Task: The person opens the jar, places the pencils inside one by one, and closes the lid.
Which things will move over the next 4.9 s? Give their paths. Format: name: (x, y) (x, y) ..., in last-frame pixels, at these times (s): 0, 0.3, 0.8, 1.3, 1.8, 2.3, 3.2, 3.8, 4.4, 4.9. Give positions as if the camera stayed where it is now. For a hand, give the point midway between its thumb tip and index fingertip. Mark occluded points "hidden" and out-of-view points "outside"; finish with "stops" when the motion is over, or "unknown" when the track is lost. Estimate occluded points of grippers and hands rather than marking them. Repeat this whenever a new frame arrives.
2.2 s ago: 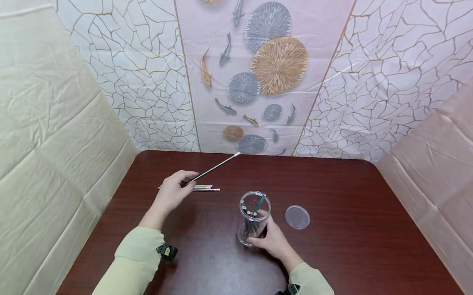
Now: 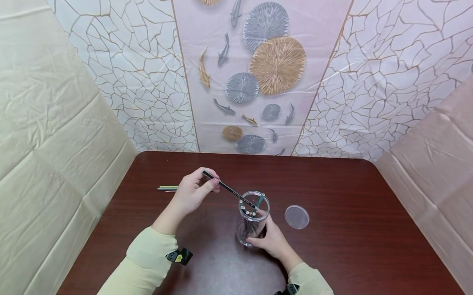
black pencil: (231, 191) (237, 195) (242, 199) (244, 203) (248, 209) hidden hidden hidden hidden hidden
left hand: (222, 180) (230, 185) (237, 190) (242, 196) (244, 198) (241, 196) (221, 185) (207, 183) (197, 187) (195, 189)

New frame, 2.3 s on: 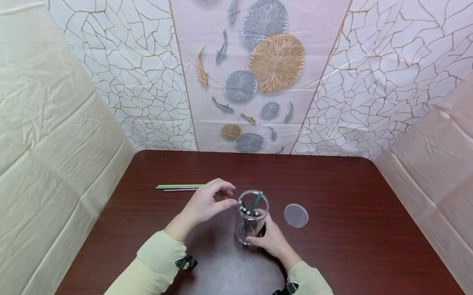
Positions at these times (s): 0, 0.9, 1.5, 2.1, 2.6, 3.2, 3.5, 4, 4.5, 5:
red pencil: (191, 190) (191, 190) (191, 190) (191, 190) (191, 190) (196, 189) (195, 193) (195, 195) (198, 192) (210, 184)
left hand: (240, 196) (220, 184) (206, 182) (195, 186) (194, 188) (193, 193) (193, 195) (192, 197) (196, 193) (201, 185)

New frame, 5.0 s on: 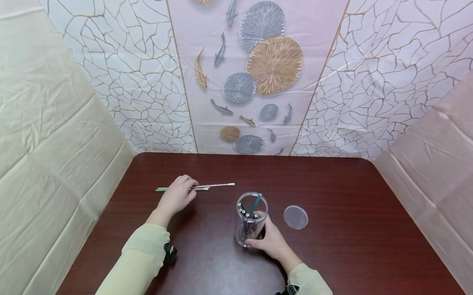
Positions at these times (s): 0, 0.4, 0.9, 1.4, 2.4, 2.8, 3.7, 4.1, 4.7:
red pencil: (207, 186) (209, 176) (211, 174) (215, 167) (211, 169) (213, 172) (226, 184) (236, 191) (243, 200)
left hand: (200, 187) (204, 178) (205, 179) (205, 176) (198, 164) (199, 161) (218, 172) (229, 180) (241, 190)

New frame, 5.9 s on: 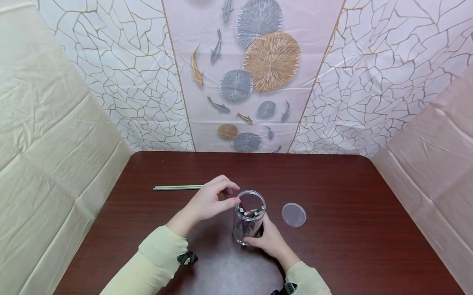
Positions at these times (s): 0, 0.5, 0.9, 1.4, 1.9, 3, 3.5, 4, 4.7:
teal pencil: (180, 188) (180, 188) (180, 188) (180, 188) (180, 188) (180, 188) (180, 188) (180, 188) (195, 182)
left hand: (244, 195) (236, 189) (227, 184) (221, 183) (212, 184) (196, 189) (193, 190) stops

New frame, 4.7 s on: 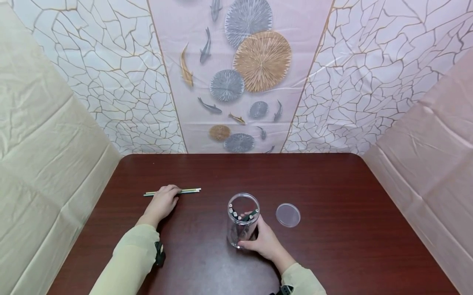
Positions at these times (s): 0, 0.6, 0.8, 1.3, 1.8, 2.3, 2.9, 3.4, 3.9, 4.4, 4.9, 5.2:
teal pencil: (180, 193) (175, 203) (176, 204) (182, 201) (185, 198) (186, 198) (192, 192) (196, 192) (199, 185) (202, 182) (206, 174) (207, 173)
yellow pencil: (183, 189) (177, 200) (176, 200) (181, 205) stops
left hand: (185, 193) (186, 197) (186, 199) (192, 197) (195, 194) (195, 194) (199, 188) (197, 191) (200, 185) (199, 183) (196, 179) (199, 175)

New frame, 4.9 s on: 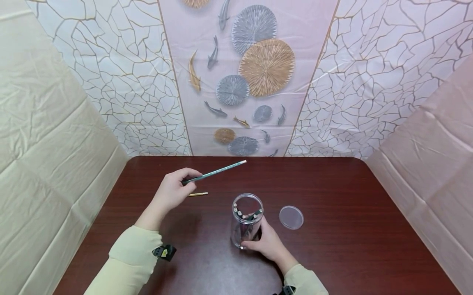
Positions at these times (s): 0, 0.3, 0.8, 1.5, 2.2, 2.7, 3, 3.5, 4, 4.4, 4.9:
teal pencil: (214, 172) (215, 170) (218, 176) (220, 190) (232, 199) (237, 204) (238, 205) (241, 212) stops
left hand: (202, 179) (205, 175) (203, 171) (212, 174) (230, 186) (237, 194) (237, 196) (237, 196) (231, 192) (220, 186) (210, 187)

